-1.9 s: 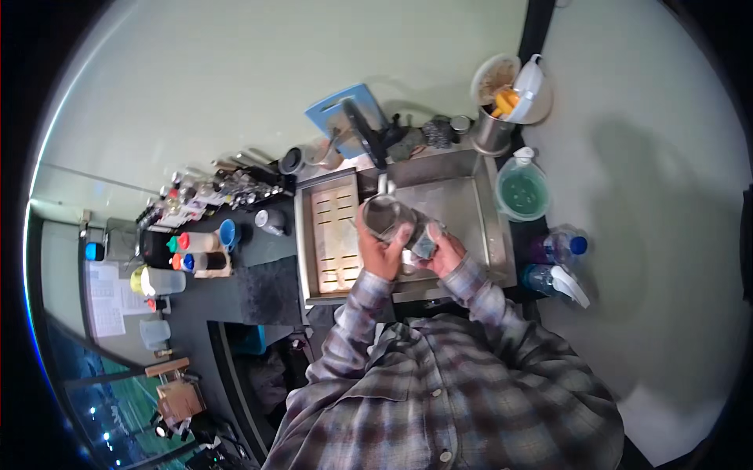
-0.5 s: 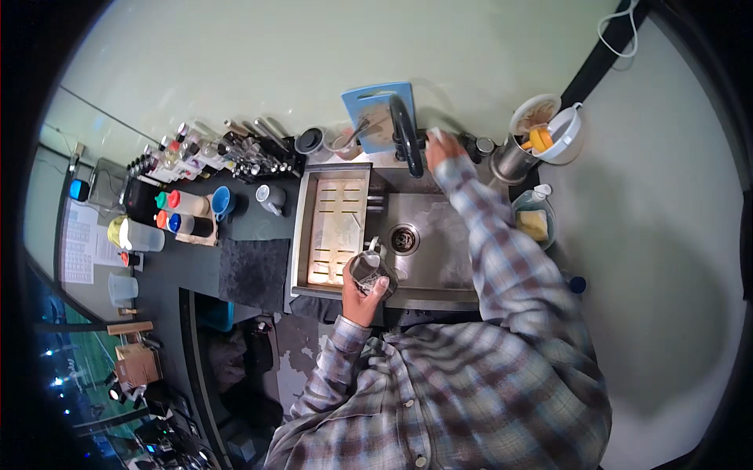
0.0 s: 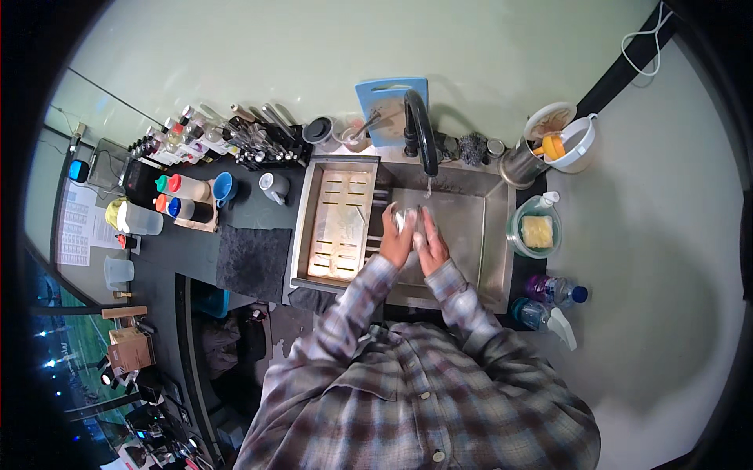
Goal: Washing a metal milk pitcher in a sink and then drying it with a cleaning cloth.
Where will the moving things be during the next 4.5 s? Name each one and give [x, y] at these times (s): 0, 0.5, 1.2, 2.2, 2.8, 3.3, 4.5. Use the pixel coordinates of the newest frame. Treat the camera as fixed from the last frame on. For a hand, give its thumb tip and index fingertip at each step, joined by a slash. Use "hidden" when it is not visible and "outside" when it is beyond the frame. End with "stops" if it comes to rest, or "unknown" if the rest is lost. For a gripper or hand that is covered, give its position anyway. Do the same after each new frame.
stainless steel milk pitcher: [408, 226] [417, 219] [418, 221] [437, 215] [423, 195] [418, 216] [422, 201]
left hand: [412, 216]/[395, 204] [405, 205]/[430, 211] [406, 206]/[429, 212] [437, 214]/[430, 198] [438, 208]/[415, 183] [433, 231]/[415, 199] [397, 188]/[412, 194]
right hand: [417, 234]/[425, 211] [420, 234]/[417, 211] [422, 228]/[427, 202] [443, 208]/[444, 215] [444, 187]/[423, 190] [433, 201]/[416, 213] [413, 215]/[434, 191]

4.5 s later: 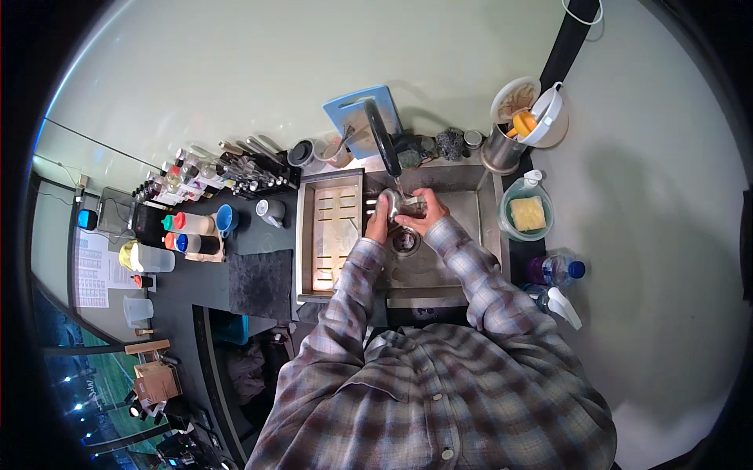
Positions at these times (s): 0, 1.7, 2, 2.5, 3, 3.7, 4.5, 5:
stainless steel milk pitcher: [405, 206] [399, 219] [409, 211] [419, 223] [401, 212] [424, 220] [399, 213] [404, 227]
left hand: [379, 197]/[396, 201] [413, 235]/[385, 203] [403, 222]/[388, 200] [417, 234]/[400, 213] [408, 234]/[382, 204] [421, 237]/[397, 208] [402, 230]/[377, 200] [405, 231]/[383, 210]
right hand: [397, 220]/[414, 194] [408, 216]/[418, 202] [405, 231]/[420, 193] [424, 245]/[430, 206] [396, 220]/[406, 199] [429, 246]/[435, 202] [395, 233]/[402, 203] [403, 252]/[409, 224]

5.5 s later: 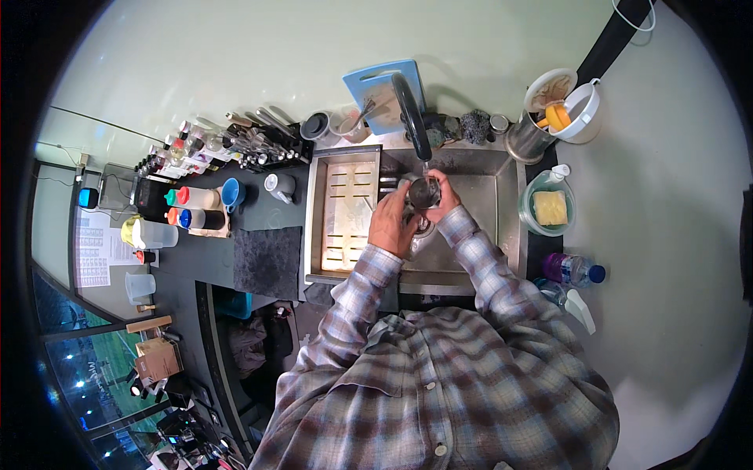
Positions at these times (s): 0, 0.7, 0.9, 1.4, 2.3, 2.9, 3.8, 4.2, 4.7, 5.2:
stainless steel milk pitcher: [424, 194] [421, 201] [420, 200] [438, 190] [430, 190] [411, 196] [442, 200] [434, 204] [435, 193] [441, 196]
left hand: [418, 216]/[406, 183] [428, 222]/[404, 187] [430, 214]/[405, 184] [451, 210]/[426, 176] [435, 219]/[422, 187] [410, 191]/[403, 183] [450, 221]/[431, 178] [437, 229]/[422, 181] [435, 230]/[431, 191] [438, 216]/[414, 185]
right hand: [414, 209]/[425, 175] [431, 197]/[425, 203] [442, 186]/[415, 191] [453, 190]/[427, 205] [422, 210]/[441, 169] [420, 219]/[426, 180] [466, 201]/[437, 203] [454, 200]/[430, 213] [429, 211]/[443, 176] [443, 217]/[457, 178]

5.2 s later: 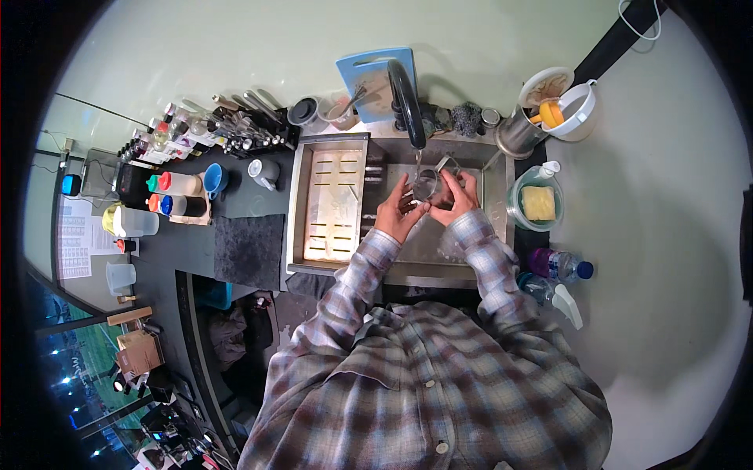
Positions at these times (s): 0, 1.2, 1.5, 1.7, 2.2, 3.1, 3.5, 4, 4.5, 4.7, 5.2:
stainless steel milk pitcher: [429, 187] [430, 174] [430, 187] [420, 196] [424, 197] [416, 181] [427, 184] [432, 235] [424, 185] [421, 180] [424, 192]
left hand: [426, 207]/[402, 175] [423, 198]/[407, 166] [422, 207]/[411, 182] [415, 209]/[401, 186] [404, 194]/[401, 189] [403, 194]/[397, 177] [415, 201]/[407, 184] [382, 233]/[384, 226] [384, 229]/[385, 221] stops
right hand: [430, 208]/[446, 170] [433, 191]/[445, 156] [430, 206]/[447, 172] [415, 215]/[422, 201] [420, 212]/[429, 193] [407, 198]/[419, 169] [426, 204]/[441, 169] [423, 225]/[442, 231] [416, 203]/[428, 178] [412, 197]/[429, 165] [418, 211]/[433, 179]

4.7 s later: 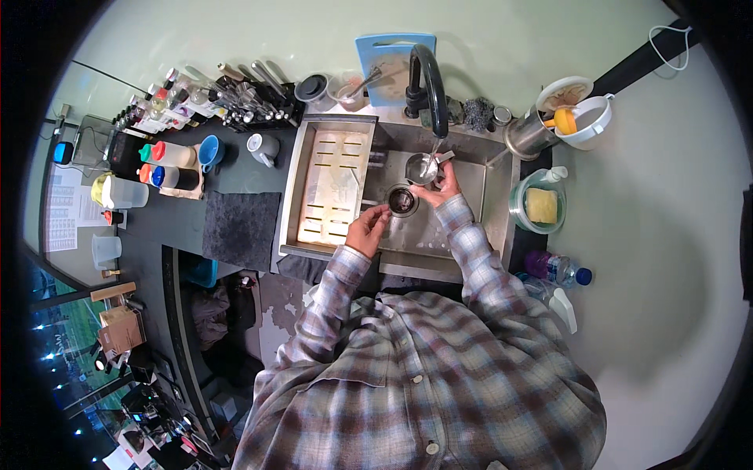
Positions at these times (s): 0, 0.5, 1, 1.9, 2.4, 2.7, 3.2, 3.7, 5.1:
stainless steel milk pitcher: [425, 170] [425, 182] [426, 177] [481, 237] [446, 181] [431, 167] [428, 169] [516, 154] [437, 175]
left hand: [385, 217]/[386, 209] [386, 220]/[387, 211] [386, 224]/[387, 215] [396, 216]/[400, 206] [376, 217]/[379, 207] [369, 220]/[372, 210] [381, 218]/[382, 209] [380, 216]/[382, 207] [431, 218]/[435, 198]
right hand: [414, 187]/[434, 156] [418, 202]/[435, 171] [414, 195]/[434, 166] [488, 238]/[479, 224] [429, 198]/[455, 173] [414, 184]/[443, 159] [419, 192]/[439, 158] [519, 172]/[521, 140] [453, 171]/[450, 167]

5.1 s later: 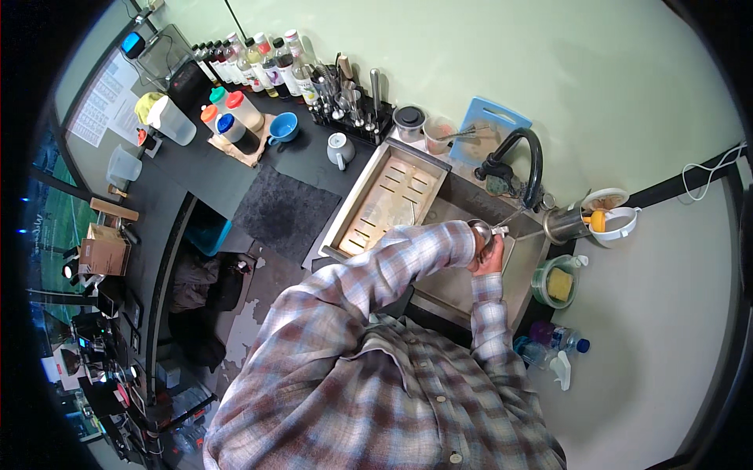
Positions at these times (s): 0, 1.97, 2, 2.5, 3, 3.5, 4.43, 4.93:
stainless steel milk pitcher: [482, 234] [455, 275] [449, 276] [459, 269] [475, 273] [462, 272] [461, 263] [472, 274]
black faucet lever: [506, 174] [533, 169] [522, 166] stops
left hand: [470, 269]/[476, 252] [440, 293]/[431, 273] [440, 292]/[430, 272] [448, 288]/[438, 273] [463, 294]/[455, 279] [452, 290]/[443, 272] [451, 285]/[443, 266] [458, 292]/[455, 273]
right hand: [496, 235]/[491, 231] [526, 160]/[512, 172] [526, 165]/[511, 176] [484, 279]/[510, 259] [496, 295]/[521, 276] [471, 291]/[494, 269] [480, 284]/[499, 259] [490, 257]/[481, 251]

